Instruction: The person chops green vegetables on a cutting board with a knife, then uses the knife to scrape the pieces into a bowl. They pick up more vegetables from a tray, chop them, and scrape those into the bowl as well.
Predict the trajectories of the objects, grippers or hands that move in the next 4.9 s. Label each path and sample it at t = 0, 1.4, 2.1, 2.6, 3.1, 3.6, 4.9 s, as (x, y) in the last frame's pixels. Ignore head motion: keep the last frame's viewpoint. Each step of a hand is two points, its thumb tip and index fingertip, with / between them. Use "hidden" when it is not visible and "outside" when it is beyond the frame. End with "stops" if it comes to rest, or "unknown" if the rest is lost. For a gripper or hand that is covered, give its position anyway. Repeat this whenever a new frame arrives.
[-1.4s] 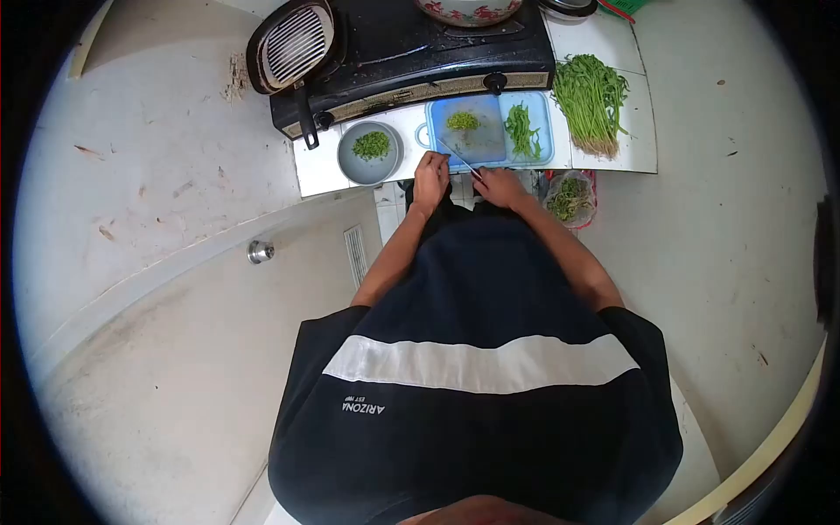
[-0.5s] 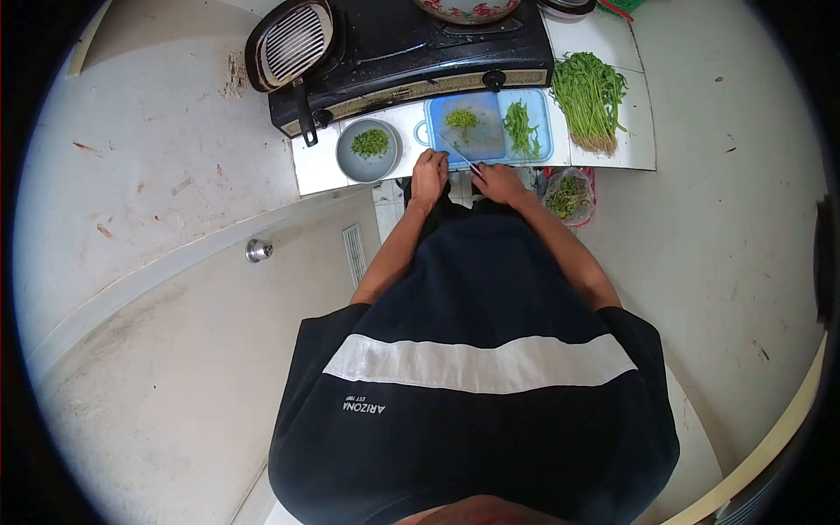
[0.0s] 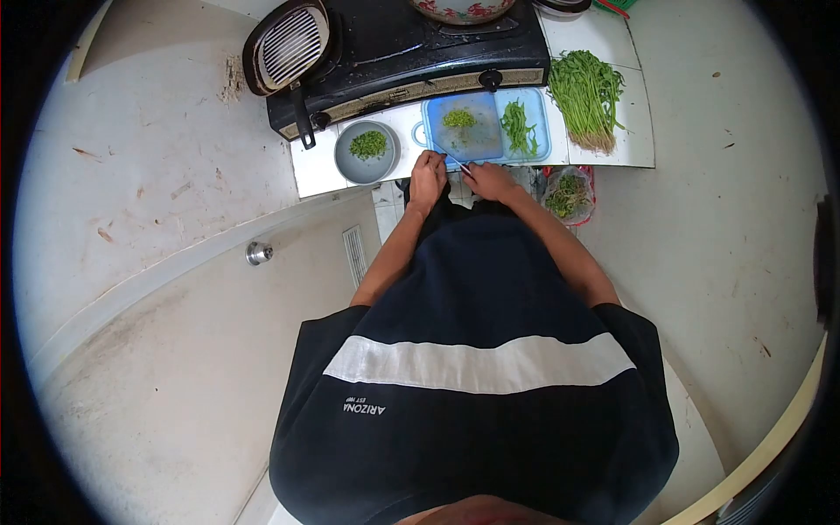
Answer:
small kitchen knife: (459, 164) (462, 162) (458, 163) (462, 165) (461, 167) (472, 150) (467, 158)
right hand: (462, 177)/(473, 174) (468, 178)/(477, 173) (462, 176)/(471, 172) (468, 179)/(478, 175) (464, 179)/(473, 173) (477, 165)/(486, 160) (473, 173)/(482, 167)

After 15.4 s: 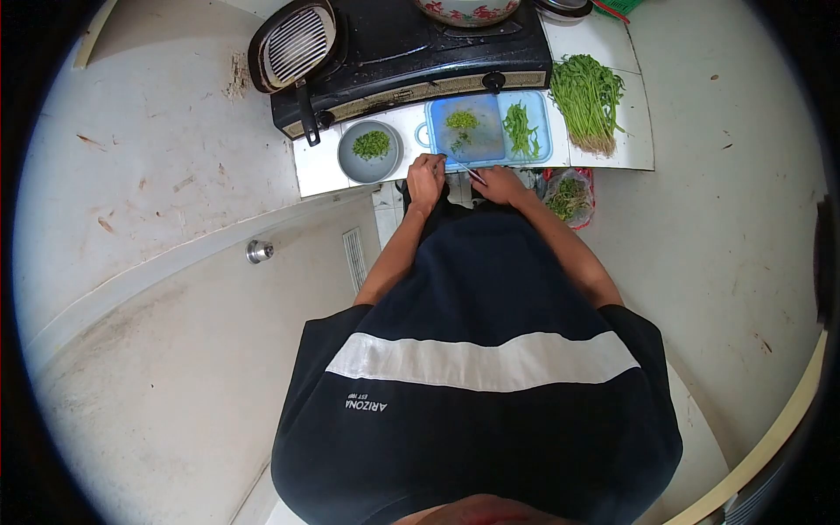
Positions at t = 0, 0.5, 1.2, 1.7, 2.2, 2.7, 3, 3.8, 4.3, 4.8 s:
small kitchen knife: (466, 168) (467, 167) (462, 169) (464, 170) (478, 153) (473, 164) stops
right hand: (472, 183)/(480, 179) (474, 182)/(484, 178) (468, 183)/(478, 179) (472, 183)/(482, 179) (483, 166)/(494, 165) (477, 178)/(487, 176) stops

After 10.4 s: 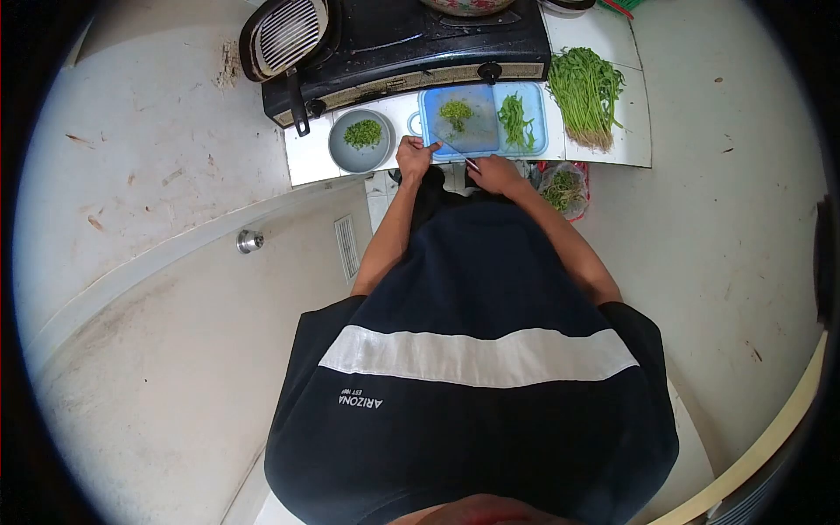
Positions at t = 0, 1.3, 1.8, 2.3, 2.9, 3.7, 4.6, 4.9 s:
small kitchen knife: (463, 156) (469, 149) (467, 161) (473, 137) (470, 144) (464, 133) (504, 167) (526, 185)
left hand: (441, 143)/(420, 144) (442, 145)/(420, 146) (440, 151)/(422, 149) (436, 139)/(432, 126) (429, 128)/(432, 106) (431, 136)/(445, 118) (476, 134)/(484, 128) (502, 134)/(511, 132)
right hand: (468, 172)/(479, 171) (476, 165)/(487, 166) (472, 174)/(484, 172) (478, 151)/(492, 151) (480, 161)/(496, 156) (471, 146)/(484, 145) (501, 194)/(509, 206) (518, 201)/(524, 213)

